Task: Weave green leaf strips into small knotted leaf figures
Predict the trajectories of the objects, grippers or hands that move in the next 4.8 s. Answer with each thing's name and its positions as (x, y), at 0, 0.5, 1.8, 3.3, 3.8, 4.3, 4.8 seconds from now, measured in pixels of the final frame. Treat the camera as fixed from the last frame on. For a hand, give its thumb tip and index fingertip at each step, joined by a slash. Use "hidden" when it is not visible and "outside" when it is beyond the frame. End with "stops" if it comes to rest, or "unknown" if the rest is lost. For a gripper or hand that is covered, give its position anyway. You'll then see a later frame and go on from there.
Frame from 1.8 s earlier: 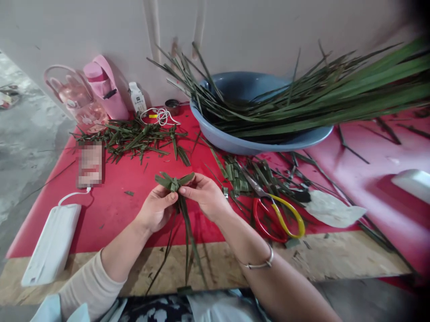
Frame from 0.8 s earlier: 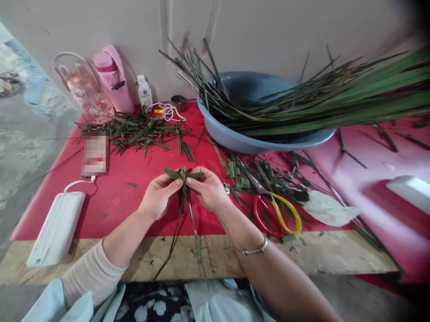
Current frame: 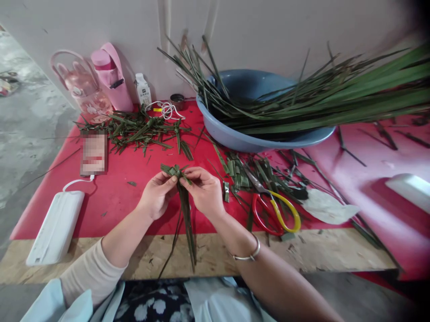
knotted green leaf figure with trailing strips: (176, 173) (175, 171) (173, 173) (177, 173) (175, 172) (177, 179) (191, 188)
left hand: (179, 178)/(174, 176) (174, 176)/(167, 178) (176, 175)/(170, 171) (174, 176)/(174, 179) (176, 177)/(177, 176) (178, 183)/(177, 174) (189, 197)/(185, 178)
right hand: (181, 179)/(185, 179) (179, 177)/(185, 174) (176, 189)/(183, 186) (184, 180)/(181, 189) (177, 184)/(176, 191) (211, 162)/(191, 171) (197, 183)/(200, 178)

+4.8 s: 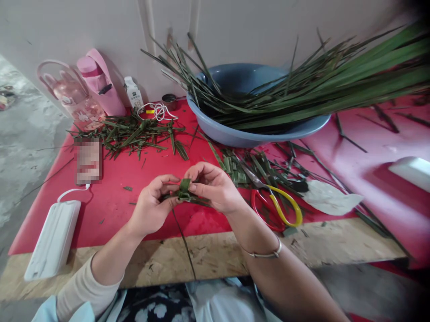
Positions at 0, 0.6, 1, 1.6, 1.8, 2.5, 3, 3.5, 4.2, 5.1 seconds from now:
knotted green leaf figure with trailing strips: (183, 190) (182, 182) (177, 180) (181, 194) (180, 192) (183, 192) (165, 176) (159, 173) (163, 174) (170, 173)
left hand: (183, 199)/(178, 180) (190, 193)/(185, 183) (186, 189)/(179, 182) (181, 200)/(178, 189) (180, 196)/(175, 180) (189, 202)/(191, 194) (172, 180)/(168, 179) (166, 175)/(168, 175) (168, 177)/(167, 183) unknown
right hand: (188, 185)/(192, 179) (189, 179)/(180, 176) (181, 176)/(181, 175) (190, 196)/(190, 182) (189, 195)/(190, 170) (183, 184)/(179, 188) (174, 194)/(178, 189) (174, 185)/(174, 192) (177, 189)/(170, 188) (180, 182)/(170, 171)

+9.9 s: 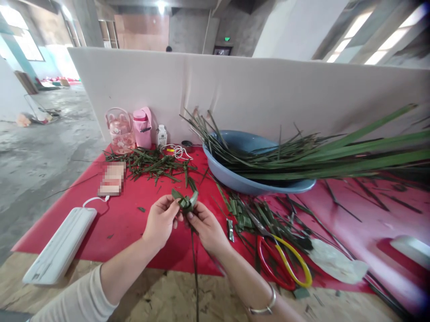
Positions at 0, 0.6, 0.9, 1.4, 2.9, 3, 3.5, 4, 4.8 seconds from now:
knotted green leaf figure with trailing strips: (185, 204) (197, 205) (197, 210) (192, 208) (189, 211) stops
left hand: (182, 199)/(178, 204) (193, 207)/(188, 199) (198, 213)/(197, 206) (190, 205)/(191, 210) (189, 213)/(192, 210) (189, 213)/(193, 211) (189, 213)/(193, 207) (194, 216)/(194, 211) (193, 215)/(198, 210)
right hand: (186, 212)/(183, 207) (195, 210)/(199, 205) (198, 212)/(200, 210) (195, 215)/(197, 207) (200, 218)/(208, 208) (199, 221)/(201, 215) (195, 220)/(190, 212) (198, 212)/(194, 210) (198, 221)/(195, 215)

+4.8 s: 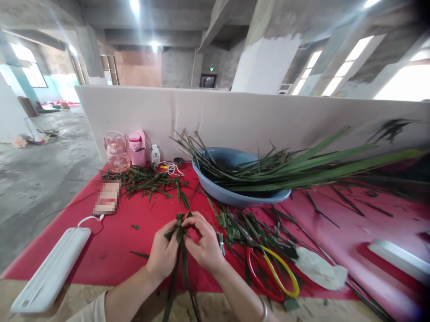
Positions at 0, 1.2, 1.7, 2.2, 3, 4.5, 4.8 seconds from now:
knotted green leaf figure with trailing strips: (179, 225) (179, 221) (181, 221) (178, 221) (178, 219) (171, 214) (181, 209)
left hand: (182, 227)/(187, 223) (180, 222)/(180, 226) (180, 223)/(181, 222) (181, 223)/(180, 220) (178, 223)/(178, 222) (173, 214)/(172, 217) (160, 206)/(168, 206)
right hand: (187, 233)/(183, 227) (182, 223)/(187, 216) (185, 219)/(191, 218) (186, 218)/(184, 218) (179, 226)/(173, 221) (175, 224)/(174, 213) (181, 217)/(176, 225)

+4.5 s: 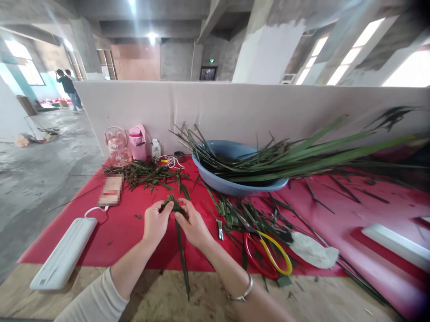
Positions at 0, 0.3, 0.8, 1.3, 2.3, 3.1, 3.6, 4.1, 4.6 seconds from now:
knotted green leaf figure with trailing strips: (173, 204) (182, 199) (181, 204) (182, 205) (182, 205) (181, 206) (180, 212) (179, 207) (179, 205)
left hand: (174, 203)/(174, 207) (162, 195)/(170, 196) (177, 204)/(175, 202) (178, 210)/(176, 213) (182, 212)/(185, 215) (182, 211)/(180, 212) (180, 213)/(175, 219) (183, 216)/(181, 215) (179, 210)/(182, 210)
right hand: (176, 213)/(175, 203) (182, 206)/(178, 214) (180, 209)/(173, 215) (181, 207)/(175, 216) (184, 205)/(181, 222) (183, 210)/(184, 212) (187, 218)/(178, 217) (184, 220)/(179, 215) (187, 215)/(181, 213)

